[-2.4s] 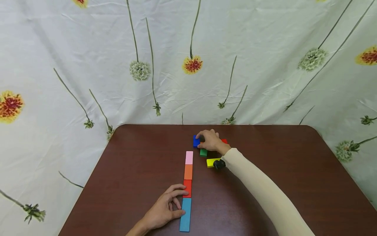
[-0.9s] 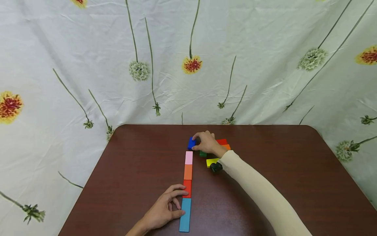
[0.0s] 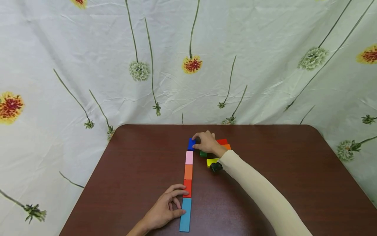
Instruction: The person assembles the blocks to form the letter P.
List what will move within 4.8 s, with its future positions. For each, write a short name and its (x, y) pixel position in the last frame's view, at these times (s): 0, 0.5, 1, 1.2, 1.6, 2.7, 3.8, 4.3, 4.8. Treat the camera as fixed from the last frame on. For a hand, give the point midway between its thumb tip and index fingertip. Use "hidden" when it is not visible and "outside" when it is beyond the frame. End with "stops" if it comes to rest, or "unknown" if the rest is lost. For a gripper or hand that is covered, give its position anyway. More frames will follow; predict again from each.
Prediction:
right hand: (184, 143) (184, 144) (183, 145) (183, 145) (183, 144) (194, 143) (199, 145) stops

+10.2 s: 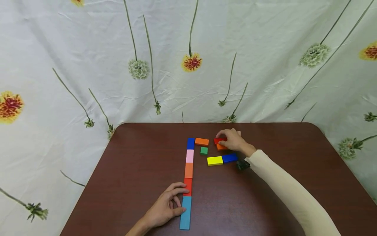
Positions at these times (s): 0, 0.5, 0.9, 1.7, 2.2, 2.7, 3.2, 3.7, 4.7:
red block: (220, 141) (220, 142) (221, 144) (222, 149) (221, 146) (218, 144) (216, 145) stops
orange block: (222, 147) (222, 147) (224, 150) (226, 156) stops
right hand: (210, 140) (211, 142) (212, 144) (212, 148) (212, 144) (209, 144) (206, 144) stops

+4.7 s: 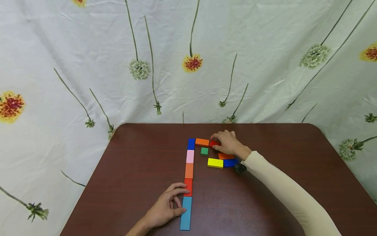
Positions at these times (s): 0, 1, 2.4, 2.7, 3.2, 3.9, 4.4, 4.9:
dark blue block: (230, 163) (230, 163) (230, 163) (230, 163) (230, 163) (232, 170) (232, 173) (232, 173)
right hand: (204, 143) (199, 142) (206, 143) (211, 148) (221, 157) (222, 163) (221, 162) (223, 158)

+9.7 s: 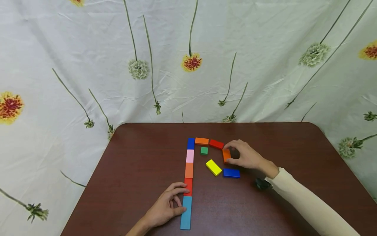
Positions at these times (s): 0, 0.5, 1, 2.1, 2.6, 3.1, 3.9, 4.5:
yellow block: (214, 168) (213, 167) (213, 168) (206, 168) stops
right hand: (217, 155) (207, 165) (204, 168) (200, 169) (207, 170) (217, 173) (223, 174) (220, 172)

